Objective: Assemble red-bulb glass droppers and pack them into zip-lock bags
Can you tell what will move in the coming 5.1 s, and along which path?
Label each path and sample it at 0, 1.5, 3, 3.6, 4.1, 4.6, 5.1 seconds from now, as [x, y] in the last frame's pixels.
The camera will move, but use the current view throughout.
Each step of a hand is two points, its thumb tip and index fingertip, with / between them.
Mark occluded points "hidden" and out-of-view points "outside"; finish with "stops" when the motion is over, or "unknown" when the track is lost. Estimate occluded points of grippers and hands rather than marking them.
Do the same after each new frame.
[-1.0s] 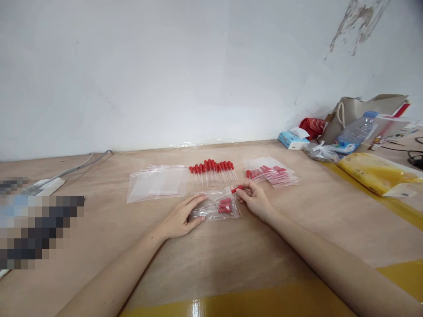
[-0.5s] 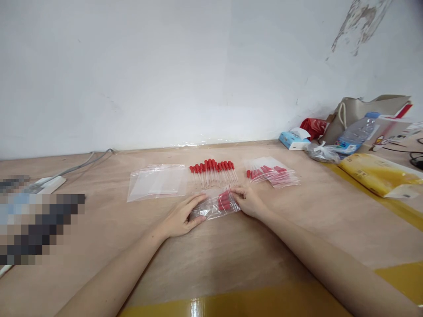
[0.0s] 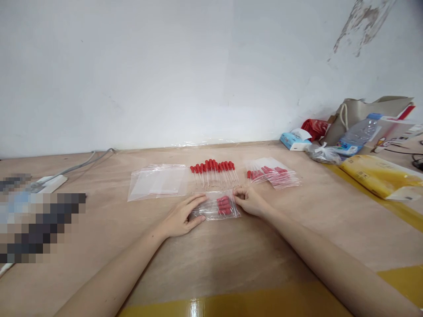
clear zip-lock bag: [215, 206] [218, 208] [216, 206] [216, 205] [260, 166] [256, 168] [255, 167]
red-bulb glass dropper: hidden [253, 185] [218, 199] [216, 198] hidden hidden hidden
left hand: [204, 217]/[210, 199] [205, 218]/[211, 205] [206, 217]/[210, 196] [205, 218]/[211, 201] [173, 188]/[166, 179] [170, 189]/[170, 189] [185, 194]/[184, 197]
right hand: [231, 197]/[231, 202] [252, 181]/[261, 176] [230, 193]/[230, 194] [229, 197]/[232, 200] [263, 166]/[267, 168] [260, 172]/[265, 167] [234, 172]/[234, 172]

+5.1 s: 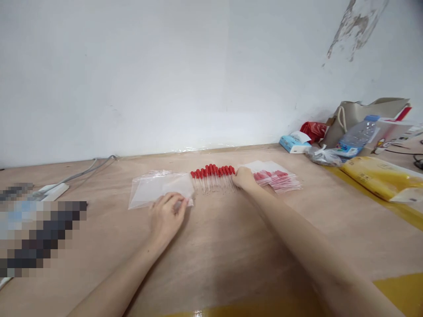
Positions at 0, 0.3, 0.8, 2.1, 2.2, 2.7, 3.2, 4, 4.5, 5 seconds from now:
clear zip-lock bag: [171, 191] [192, 211] [201, 216] [203, 215] [203, 215] [203, 215] [214, 214] [220, 208] stops
red-bulb glass dropper: [235, 178] [236, 174] [249, 196] [232, 203] [230, 207] [222, 212] [231, 206] [225, 219] stops
red-bulb glass dropper: hidden hidden hidden hidden hidden hidden hidden [234, 176] [236, 173] [258, 191]
left hand: [186, 200]/[185, 203] [191, 213]/[198, 211] [208, 227]/[216, 214] [216, 225]/[218, 206] [216, 225]/[218, 205] [216, 221]/[219, 204] [204, 221]/[208, 207] [204, 223]/[211, 217] [204, 222]/[212, 215] [204, 222]/[213, 214]
right hand: [235, 176]/[234, 177] [232, 171]/[232, 173] [245, 195]/[253, 177] [235, 200]/[241, 196] [233, 203]/[238, 200] [228, 209]/[227, 208] [235, 204]/[237, 204] [243, 186]/[244, 183] [232, 172]/[233, 168] [256, 189]/[269, 175]

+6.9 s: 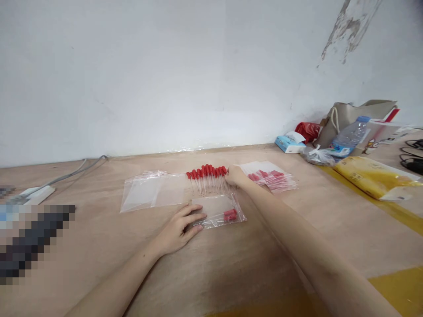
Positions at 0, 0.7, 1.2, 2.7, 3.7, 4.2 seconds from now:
red-bulb glass dropper: [229, 178] [251, 195] [250, 191] [220, 212] hidden hidden
red-bulb glass dropper: hidden [228, 184] [228, 184] hidden [231, 200] [222, 209]
left hand: [200, 227]/[208, 216] [200, 226]/[207, 216] [201, 226]/[206, 208] [201, 227]/[209, 214] [201, 226]/[206, 206] [203, 227]/[207, 207]
right hand: [228, 177]/[225, 176] [250, 193]/[247, 177] [249, 188]/[260, 181] unknown

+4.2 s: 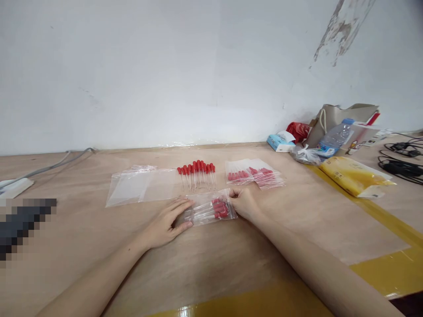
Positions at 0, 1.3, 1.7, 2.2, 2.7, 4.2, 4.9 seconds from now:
red-bulb glass dropper: hidden [214, 175] [222, 169] [245, 186] [245, 189] [226, 201] [227, 198]
right hand: [221, 198]/[227, 203] [212, 175]/[211, 173] [221, 168]/[220, 163] [246, 181]/[248, 181] [245, 187]/[254, 185] [231, 198]/[234, 197] [229, 195]/[235, 196]

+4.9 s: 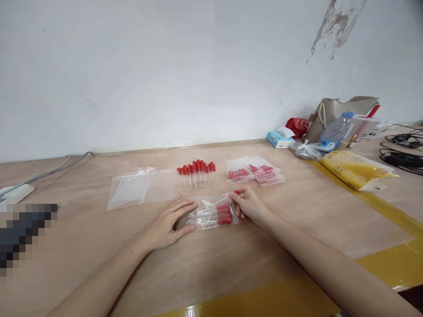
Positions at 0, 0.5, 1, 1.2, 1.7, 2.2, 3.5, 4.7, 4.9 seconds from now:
clear zip-lock bag: [213, 211] [213, 211] [213, 211] [213, 210] [242, 173] [233, 169] [229, 168] stops
clear zip-lock bag: [160, 186] [160, 186] [160, 186] [160, 186] [160, 186] [156, 184] [203, 215] [208, 216] [208, 216]
red-bulb glass dropper: [228, 196] [219, 203] [212, 206] [212, 206] hidden hidden hidden hidden hidden
left hand: [193, 226]/[198, 205] [193, 226]/[198, 205] [193, 226]/[199, 205] [193, 226]/[199, 206] [166, 197]/[162, 186] [158, 195]/[159, 192] [186, 226]/[195, 211] [194, 232]/[200, 208] unknown
right hand: [230, 193]/[236, 194] [229, 194]/[233, 196] [230, 194]/[231, 197] [225, 197]/[231, 201] [261, 169]/[264, 170] [239, 170]/[247, 168] unknown

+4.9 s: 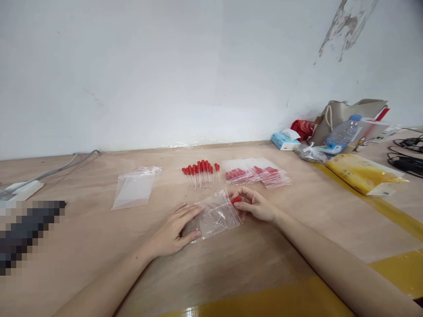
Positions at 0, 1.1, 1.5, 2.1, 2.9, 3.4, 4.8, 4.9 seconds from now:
red-bulb glass dropper: [227, 204] [214, 210] [215, 215] stops
red-bulb glass dropper: [218, 174] [218, 174] [218, 174] [227, 181] [243, 193] [223, 207] [214, 214] [214, 214]
red-bulb glass dropper: hidden hidden hidden hidden [214, 175] [214, 175] [225, 168] [226, 168]
right hand: [236, 204]/[235, 200] [226, 203]/[224, 207] [230, 179]/[229, 180] unknown

